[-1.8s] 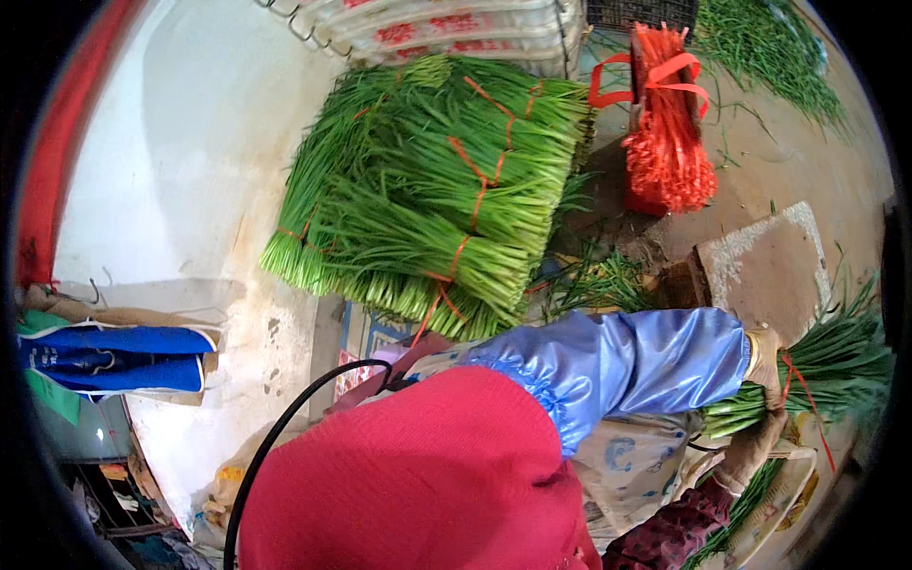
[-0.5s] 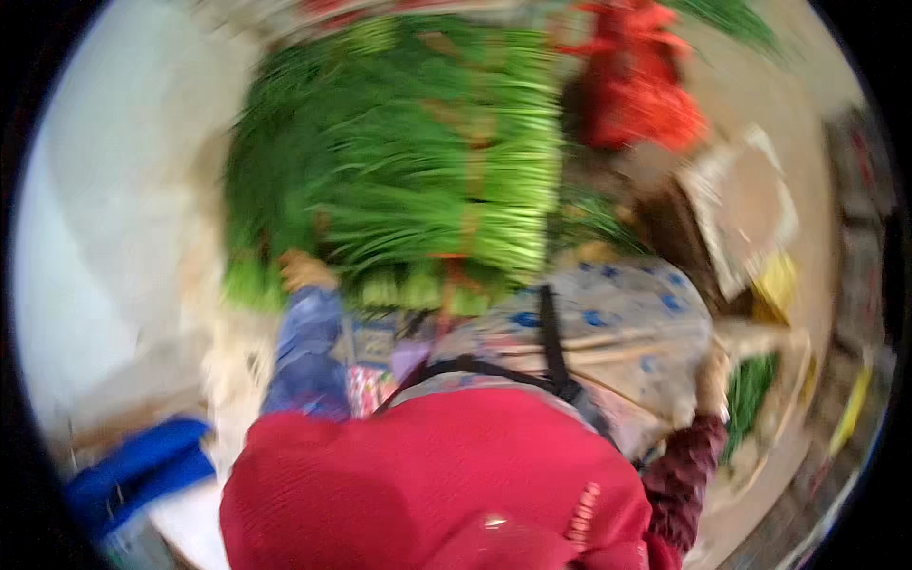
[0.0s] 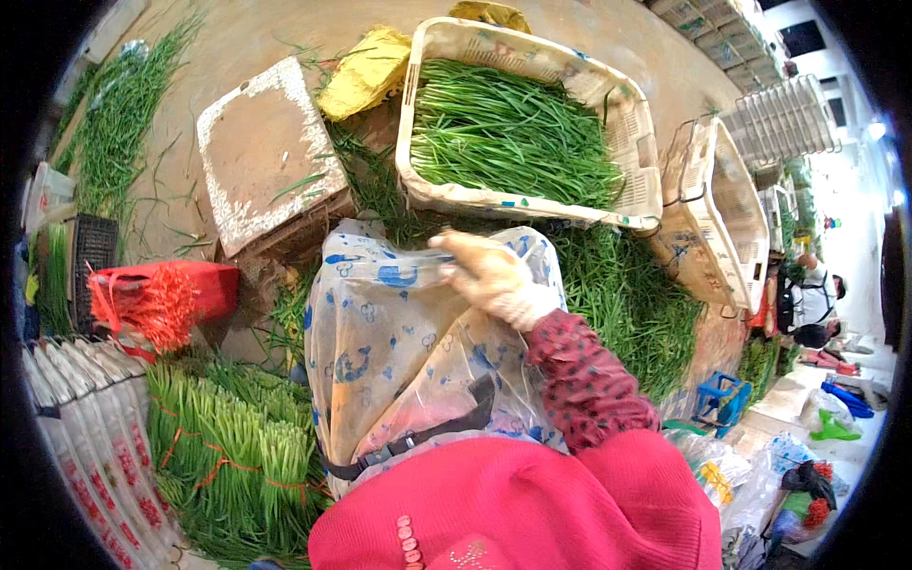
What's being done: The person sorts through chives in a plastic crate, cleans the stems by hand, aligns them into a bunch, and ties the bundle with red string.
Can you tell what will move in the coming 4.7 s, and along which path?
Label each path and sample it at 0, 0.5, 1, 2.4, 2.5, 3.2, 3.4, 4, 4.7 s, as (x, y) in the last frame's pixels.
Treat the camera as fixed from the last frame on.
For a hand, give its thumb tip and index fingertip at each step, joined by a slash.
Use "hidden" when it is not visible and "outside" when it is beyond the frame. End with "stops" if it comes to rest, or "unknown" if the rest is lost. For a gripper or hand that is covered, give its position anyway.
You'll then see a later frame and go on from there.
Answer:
bunch of green chives: hidden hidden hidden (473, 72) (485, 72) (472, 72) (474, 74) (506, 84) (541, 79)
left hand: (229, 511)/(218, 519) (260, 279)/(247, 264) (335, 221)/(331, 204) (455, 143)/(456, 123) (473, 110)/(463, 97) (453, 48)/(452, 53) (468, 52)/(456, 51) (472, 75)/(470, 68) (462, 111)/(480, 65)
right hand: (450, 267)/(448, 240) (471, 138)/(482, 86) (437, 120)/(433, 79) (468, 77)/(465, 58) (475, 74)/(472, 55) (461, 70)/(460, 45) (460, 74)/(463, 51) (490, 72)/(492, 54) (539, 57)/(545, 46)

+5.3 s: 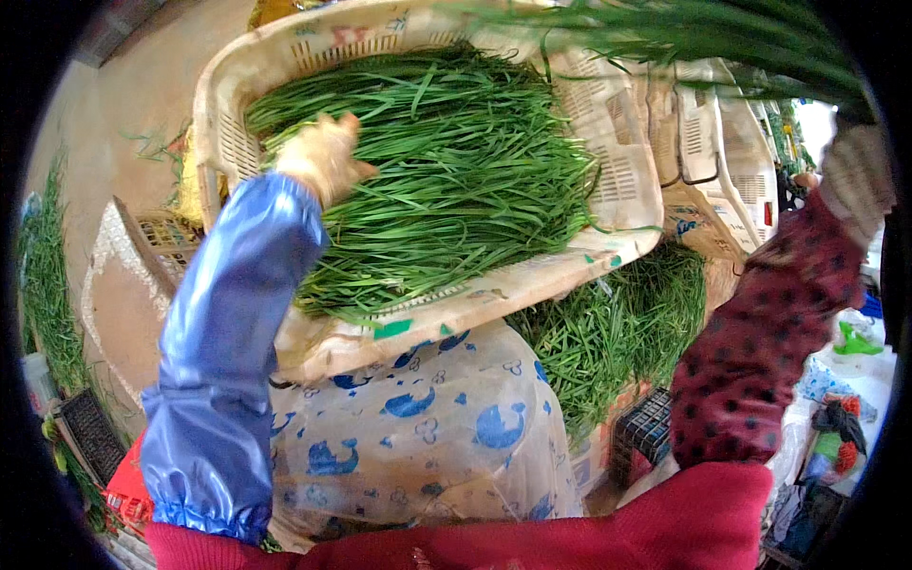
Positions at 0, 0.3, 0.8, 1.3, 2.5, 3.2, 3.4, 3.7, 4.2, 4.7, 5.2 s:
bunch of green chives: (727, 36) (548, 385) (473, 477) (38, 353) (83, 443) (333, 525) (436, 403) (486, 435) (465, 494) (466, 501) (479, 515)
left hand: (360, 183)/(350, 129) (462, 422)/(541, 396) (431, 501)/(506, 436) (259, 505)/(172, 389) (233, 532)/(203, 461) (359, 505)/(371, 430) (463, 492)/(462, 432) (448, 530)/(459, 488) outside/(429, 540) outside/(418, 519) outside/(454, 515)
right hand: (811, 107)/(791, 75) (572, 416)/(589, 378) outside (202, 560)/(104, 388) (80, 437)/(67, 425) outside (512, 518)/(488, 452) (583, 380)/(548, 356) (606, 347)/(599, 342) (536, 422)/(539, 407) (616, 426)/(644, 378)

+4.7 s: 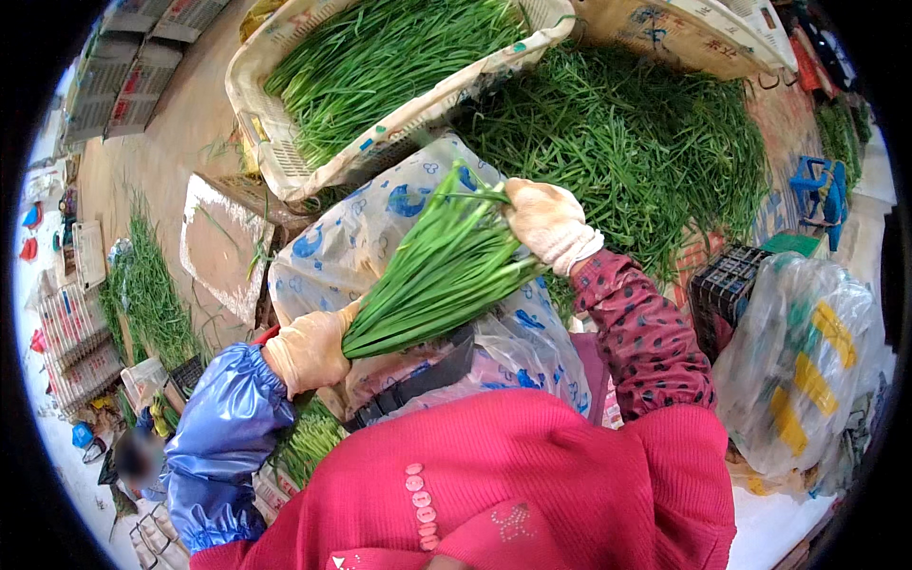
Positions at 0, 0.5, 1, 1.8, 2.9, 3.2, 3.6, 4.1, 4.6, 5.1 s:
bunch of green chives: (428, 285) (433, 294) (430, 287) (383, 254) (375, 263) (376, 258) (392, 262) (412, 270) (409, 280) (410, 290)
left hand: (351, 356)/(377, 296) (337, 349)/(387, 272) (356, 359)/(371, 328) (348, 365)/(374, 320) (348, 356)/(378, 324) (356, 359)/(383, 329) (367, 362)/(381, 322) (369, 369)/(379, 339) (365, 375)/(375, 343) (371, 367)/(383, 336)
right hand: (504, 208)/(510, 198) (564, 180)/(567, 116) (502, 207)/(491, 198) (487, 176)/(476, 177) (455, 211)/(455, 188) (434, 241)/(423, 232) (523, 144)/(521, 119) (613, 110)/(603, 99) (554, 159)/(541, 145) (476, 229)/(461, 203)

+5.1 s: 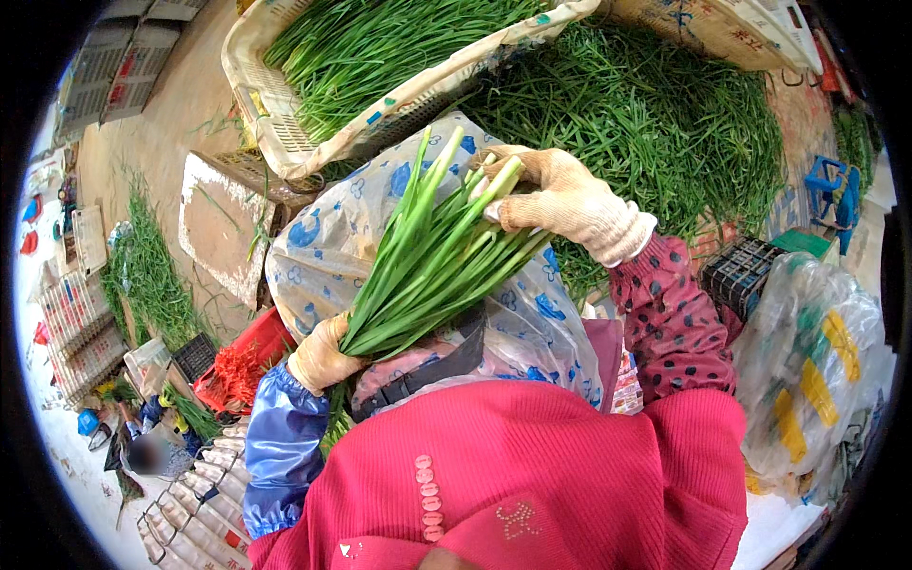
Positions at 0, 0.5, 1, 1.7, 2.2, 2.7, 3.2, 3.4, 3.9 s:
bunch of green chives: (420, 278) (440, 273) (450, 276) (402, 271) (375, 242) (361, 246) (405, 258) (423, 268) (458, 253)
left hand: (378, 356)/(390, 323) (381, 351)/(397, 313) (380, 353)/(392, 317) (365, 365)/(374, 332) (342, 366)/(362, 333) (336, 373)/(356, 326) (344, 343)/(349, 292) (360, 374)/(364, 314) (437, 320)/(410, 211)
right hand: (497, 216)/(479, 185) (537, 203)/(503, 171) (643, 34)/(640, 18) (647, 65)/(641, 48) (529, 220)/(516, 170) (563, 104)/(550, 93) (503, 131)/(441, 124) (514, 136)/(450, 128) (553, 138)/(477, 123)

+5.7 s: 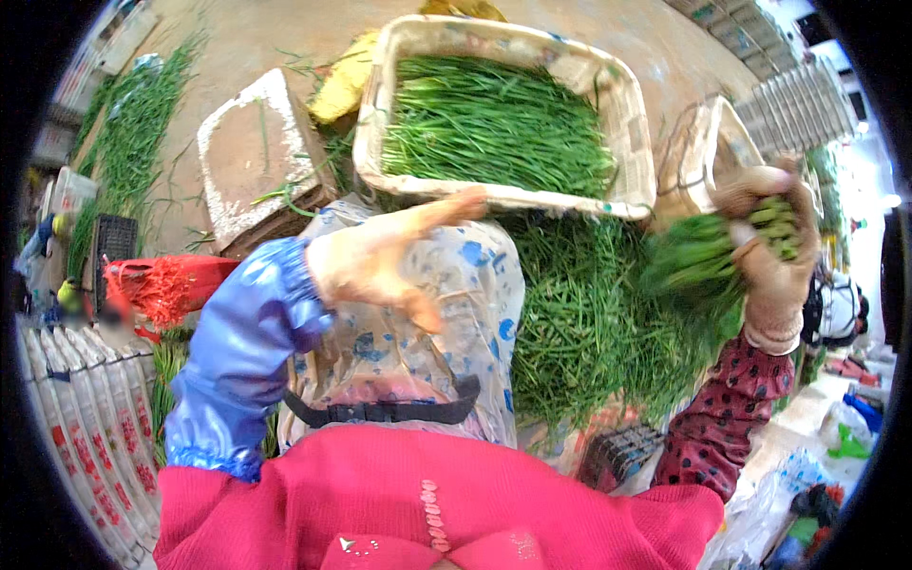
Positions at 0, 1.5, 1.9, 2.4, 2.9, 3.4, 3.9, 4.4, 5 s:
bunch of green chives: (712, 264) (453, 177) (427, 199) (290, 159) (411, 97) (383, 124) (399, 132) (268, 99) (304, 137)
piece of red string: hidden hidden hidden hidden hidden (192, 258) (252, 140) (259, 119) (259, 119)
left hand: (428, 345)/(484, 189) (188, 455)/(182, 455) (180, 317)/(181, 322) (166, 343)/(168, 339) (206, 326)/(207, 322) (226, 156)/(230, 157) (254, 123)/(247, 111) (313, 226)/(296, 203) (321, 244)/(305, 216)
right hand: (745, 238)/(765, 168) (415, 221)/(414, 184) (392, 245)/(384, 206) (310, 178)/(315, 167) (301, 179)/(299, 169) (389, 128)/(362, 77) (405, 122)/(375, 80) (282, 89)/(253, 70) (252, 170)/(243, 139)

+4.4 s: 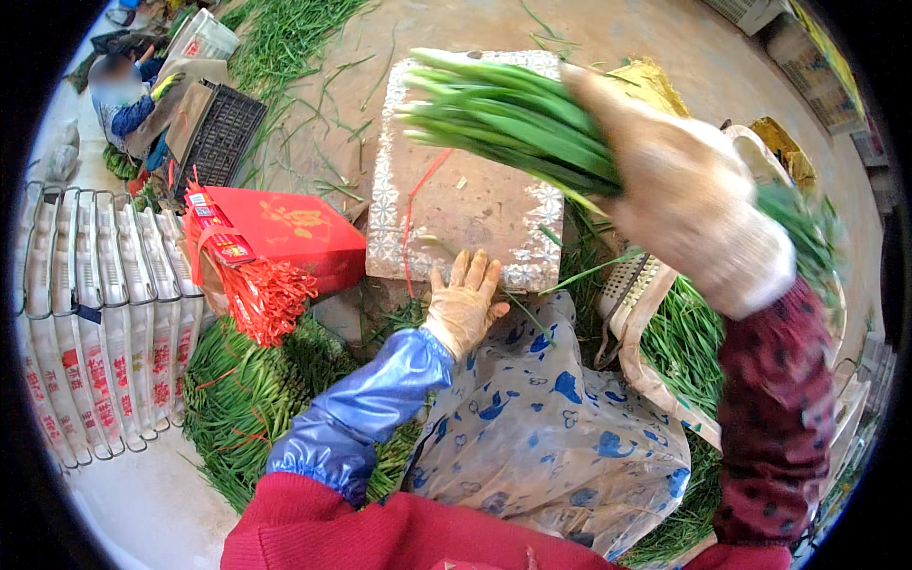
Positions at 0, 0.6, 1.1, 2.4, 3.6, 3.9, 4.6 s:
bunch of green chives: (556, 128) (544, 179) (550, 189) stops
bunch of green chives: hidden hidden hidden (760, 268) (751, 273) (817, 331) (758, 488)
left hand: (505, 307)/(497, 261) (500, 324)/(498, 279) (497, 335)/(487, 276) (722, 314)/(710, 262) (730, 227)/(737, 196) (704, 241)/(725, 212) (694, 474)/(666, 477)
right hand: (621, 175)/(590, 93) (466, 201)/(469, 138) (685, 246)/(699, 203) (755, 241)/(761, 218) (756, 249)/(764, 226) (812, 316)/(823, 296) (678, 544)/(694, 534)

